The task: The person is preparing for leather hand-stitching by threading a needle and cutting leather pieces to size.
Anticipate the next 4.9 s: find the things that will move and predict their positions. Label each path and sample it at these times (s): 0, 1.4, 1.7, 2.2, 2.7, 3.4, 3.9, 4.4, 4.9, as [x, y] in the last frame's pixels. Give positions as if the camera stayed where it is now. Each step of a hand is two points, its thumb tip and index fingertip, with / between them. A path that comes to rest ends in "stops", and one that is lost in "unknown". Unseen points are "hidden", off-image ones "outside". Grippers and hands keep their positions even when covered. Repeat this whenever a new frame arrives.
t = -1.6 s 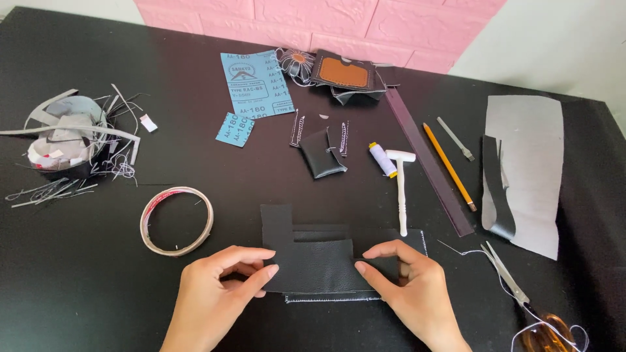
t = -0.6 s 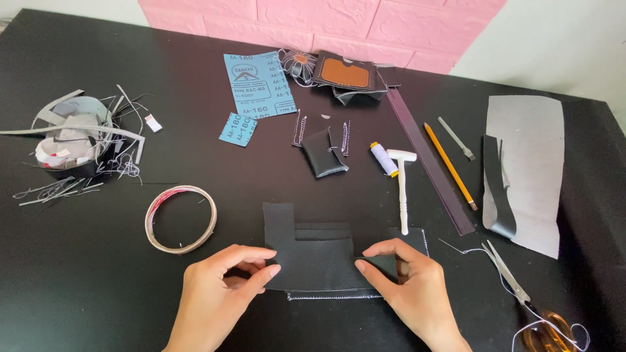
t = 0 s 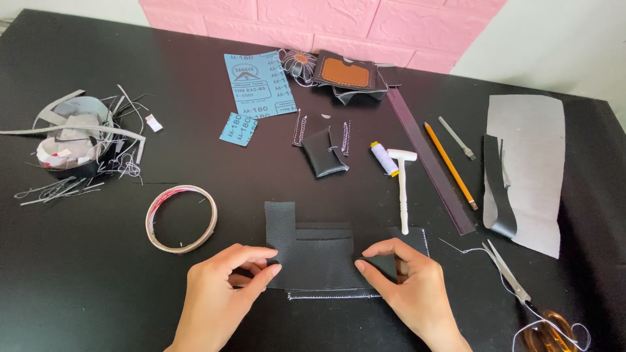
stepped black leather piece with grey backing: [310, 260] [206, 216] [237, 230] [224, 221] [227, 225] [231, 230] [262, 236] [239, 268] [218, 288]
orange-handled scissors: [529, 304] [529, 304] [529, 304] [529, 304] [529, 304] [520, 301] outside [335, 313] [320, 321]
needle with white thread: [508, 286] [508, 286] [508, 286] [508, 286] [535, 322] [487, 330] stops
left hand: [276, 270]/[279, 259] [219, 233]/[208, 202] [238, 239]/[240, 243] [236, 245]/[235, 231] [238, 248]/[234, 232] [242, 245]/[240, 239] [260, 249]/[267, 253] [246, 302]/[252, 282] [226, 324]/[231, 312]
right hand: [361, 267]/[365, 261] [522, 229]/[520, 217] [560, 336]/[568, 307] [574, 347]/[573, 318] [564, 340]/[555, 337] [554, 351]/[561, 328] [621, 344]/[617, 333] [322, 315]/[321, 310] outside/[284, 351]

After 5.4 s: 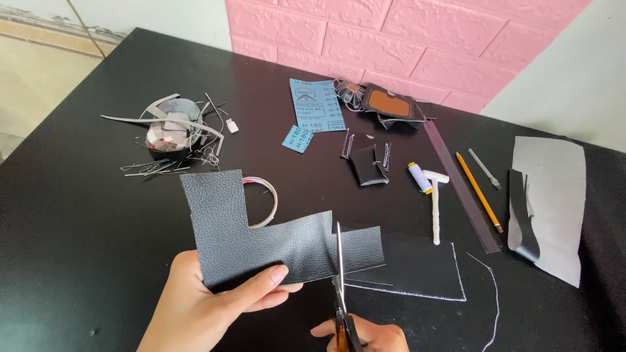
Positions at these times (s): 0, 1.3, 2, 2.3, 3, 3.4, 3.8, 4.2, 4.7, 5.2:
stepped black leather piece with grey backing: [269, 246] [256, 249] [235, 251] [241, 259] [239, 252] [231, 246] [233, 248] [257, 267] [326, 227] [336, 222]
orange-handled scissors: [340, 301] [343, 302] [329, 300] [331, 303] [330, 299] [320, 289] [320, 289] [368, 269] [392, 267] [371, 298]
left hand: [280, 270]/[284, 257] [280, 273]/[279, 275] [256, 274]/[264, 259] [262, 283]/[269, 278] [262, 274]/[269, 259] [254, 266]/[260, 258] [254, 265]/[260, 251] [276, 290]/[281, 285] [317, 240]/[305, 263] [314, 245]/[299, 225]
right hand: [320, 349]/[314, 334] [325, 343]/[314, 344] [309, 351]/[303, 338] outside/[304, 333] [319, 341]/[304, 333] [315, 333]/[305, 331] [324, 332]/[299, 329] [340, 312]/[330, 293] [342, 289]/[341, 306] [387, 338]/[336, 339]

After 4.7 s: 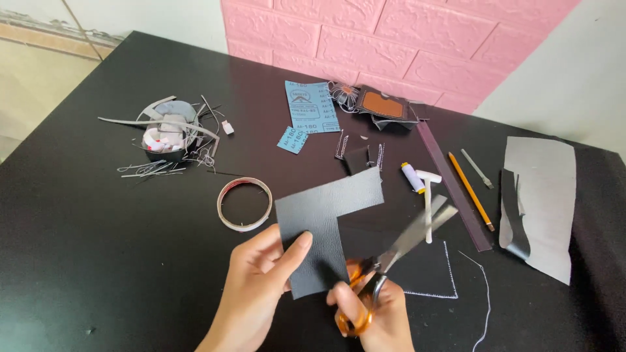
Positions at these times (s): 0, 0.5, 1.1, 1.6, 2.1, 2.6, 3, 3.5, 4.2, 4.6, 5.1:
stepped black leather piece with grey backing: [318, 225] [328, 221] [308, 235] [328, 265] [324, 257] [335, 242] [333, 244] [368, 242] [302, 175] [339, 191] [323, 185]
orange-handled scissors: [383, 264] [363, 295] [443, 267] [410, 265] [416, 260] [404, 258] [401, 261] [430, 251] [446, 249] [407, 268] [366, 280]
left hand: [308, 238]/[297, 260] [305, 243]/[292, 224] [292, 243]/[288, 203] [316, 249]/[290, 271] [317, 249]/[327, 242] [310, 248]/[341, 264] [274, 227]/[301, 234] [322, 222]/[364, 230] [296, 186]/[277, 207] [354, 228]/[352, 208] [341, 222]/[302, 233]
right hand: [334, 286]/[334, 302] [376, 331]/[329, 335] [455, 291]/[378, 287] [358, 289]/[389, 315] [388, 264]/[356, 262] [351, 284]/[348, 269] [345, 279]/[360, 280] [371, 272]/[405, 298] [432, 265]/[381, 263] [436, 296]/[364, 308] [374, 310]/[338, 306]

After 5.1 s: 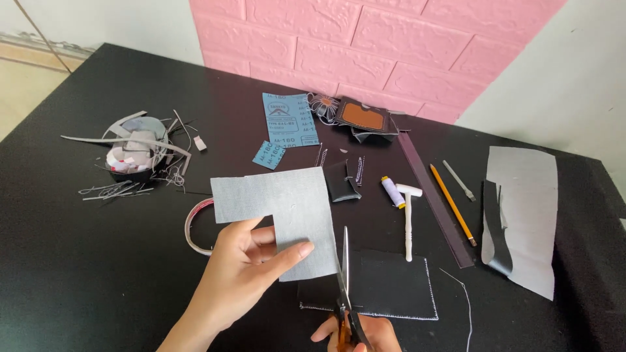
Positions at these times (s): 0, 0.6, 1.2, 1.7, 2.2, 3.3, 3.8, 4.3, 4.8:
left hand: [310, 248]/[269, 260] [309, 246]/[300, 238] [321, 258]/[293, 257] [306, 246]/[300, 234] [311, 250]/[271, 257] [307, 246]/[262, 255] [305, 246]/[276, 251] [300, 240]/[269, 250] [307, 244]/[279, 252]
right hand: [351, 336]/[317, 328] [355, 337]/[319, 331] [356, 331]/[324, 339] [354, 346]/[315, 340] [347, 340]/[316, 338] [348, 339]/[316, 337] [350, 339]/[315, 339] [344, 341]/[316, 334] [343, 334]/[316, 333]

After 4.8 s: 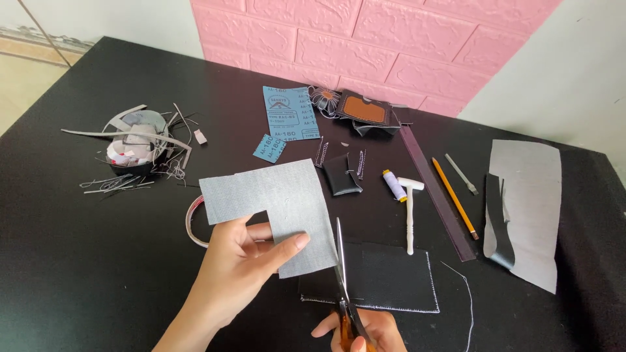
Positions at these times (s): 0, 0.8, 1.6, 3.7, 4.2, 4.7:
stepped black leather piece with grey backing: [286, 203] [281, 203] [283, 217] [235, 268] [224, 258] [217, 254]
orange-handled scissors: [344, 296] [344, 299] [342, 301] [301, 313] [286, 303] [280, 302]
left hand: [307, 237]/[279, 246] [303, 236]/[284, 252] [306, 251]/[284, 259] [253, 310]/[254, 284] [236, 280]/[223, 284] [237, 263]/[185, 304]
right hand: [344, 328]/[317, 327] [344, 331]/[317, 338] [336, 334]/[314, 338] [293, 351]/[270, 350] [274, 338]/[255, 345] [269, 337]/[252, 345]

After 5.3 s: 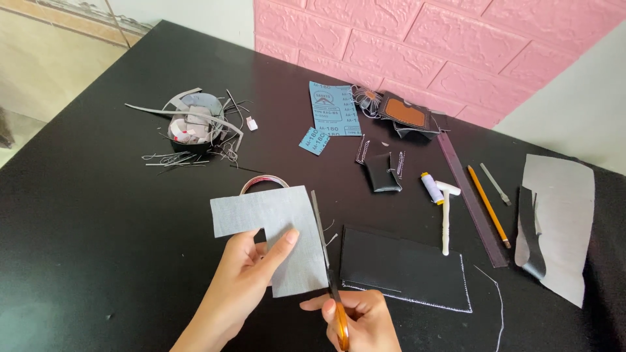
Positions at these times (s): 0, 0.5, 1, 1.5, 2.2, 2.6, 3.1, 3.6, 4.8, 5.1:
stepped black leather piece with grey backing: [280, 223] [320, 270] [373, 275] [413, 325] [352, 258] [363, 260] stops
orange-handled scissors: [331, 274] [397, 255] [470, 291] [499, 347] [436, 256] [427, 262] [413, 257] [414, 260] [406, 258] [405, 258]
left hand: [294, 233]/[255, 259] [313, 292]/[317, 287] [351, 284]/[355, 272] [421, 345]/[435, 348] [350, 248]/[351, 236] [348, 248]/[346, 253] [343, 245]/[338, 240] [346, 249]/[338, 239] stops
right hand: [325, 298]/[302, 310] [359, 281]/[353, 274] [400, 293]/[408, 285] outside [404, 277]/[399, 283] [403, 277]/[401, 281] [397, 273]/[399, 281] [399, 275]/[401, 285] stops

